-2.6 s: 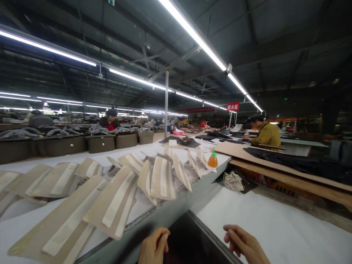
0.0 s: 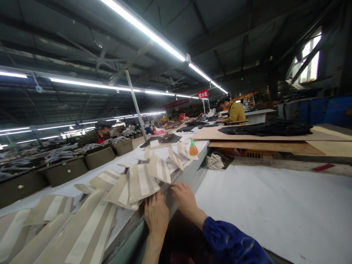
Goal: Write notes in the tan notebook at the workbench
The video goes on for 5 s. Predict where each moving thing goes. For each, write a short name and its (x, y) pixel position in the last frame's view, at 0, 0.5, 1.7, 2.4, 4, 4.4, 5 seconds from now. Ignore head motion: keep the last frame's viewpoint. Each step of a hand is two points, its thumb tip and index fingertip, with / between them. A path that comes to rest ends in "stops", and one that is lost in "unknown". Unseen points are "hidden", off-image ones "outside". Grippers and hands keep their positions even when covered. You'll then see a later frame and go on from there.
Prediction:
tan notebook: hidden hidden hidden (172, 178) hidden hidden (176, 193)
right hand: (174, 194)/(170, 190) (168, 185)/(169, 183) (169, 184)/(171, 182) (182, 185)/(179, 182) unknown

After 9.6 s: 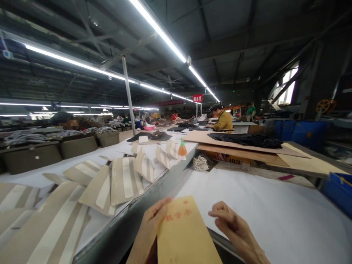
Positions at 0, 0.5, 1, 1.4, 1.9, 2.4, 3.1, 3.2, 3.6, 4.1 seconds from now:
tan notebook: (184, 236) (185, 236) (178, 230) (187, 225) (183, 213) (194, 193) (197, 182) (197, 182) (195, 179) (195, 180)
dark red pencil: (235, 219) (235, 210) (225, 227) (217, 201) (220, 175) (223, 189) (222, 185) (217, 182) (201, 178) (202, 175)
right hand: (214, 216)/(205, 210) (210, 208)/(215, 224) (204, 233)/(203, 206) (199, 208)/(201, 206) (207, 175)/(201, 181) (208, 180)/(206, 187) (214, 177)/(212, 179) (207, 177)/(208, 181) (191, 177)/(193, 182) (193, 176)/(196, 180)

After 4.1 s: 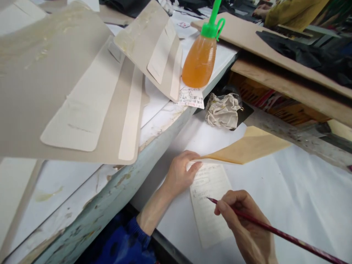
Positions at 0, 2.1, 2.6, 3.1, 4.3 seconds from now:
tan notebook: (213, 185) (216, 169) stops
dark red pencil: (272, 230) hidden hidden (232, 208) (225, 209)
left hand: (200, 162)/(202, 158) (204, 156)/(205, 156) stops

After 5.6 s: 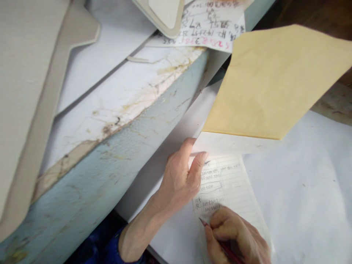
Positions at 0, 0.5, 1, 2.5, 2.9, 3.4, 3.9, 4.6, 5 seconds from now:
dark red pencil: (227, 247) (223, 247) (226, 250) (230, 245) (229, 247) (266, 256) (245, 247) (247, 248) (252, 250)
right hand: (212, 224)/(219, 244) (207, 221)/(213, 241) (212, 223)/(220, 245) (214, 223)/(223, 245) (214, 224)/(225, 248) (233, 227)/(249, 248) (224, 222)/(234, 242) (224, 223)/(237, 242) (225, 226)/(239, 244)

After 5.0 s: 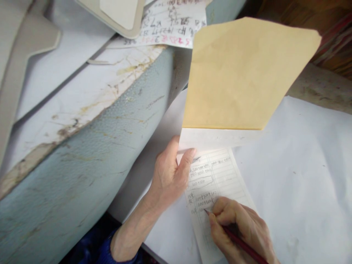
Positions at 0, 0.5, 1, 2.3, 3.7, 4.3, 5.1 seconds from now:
tan notebook: (216, 163) (218, 170) (216, 168) (218, 170) (250, 258) outside outside
dark red pencil: (238, 239) (259, 257) (252, 248) (284, 256) (246, 198) hidden hidden
left hand: (196, 149)/(194, 141) (198, 151)/(194, 143) (197, 149)/(194, 143) (198, 151)/(195, 144) (228, 244)/(239, 207) outside/(231, 248) unknown
right hand: (214, 218)/(226, 234) (223, 216)/(237, 237) (218, 212)/(230, 231) (225, 213)/(241, 232) (281, 211)/(285, 192) unknown

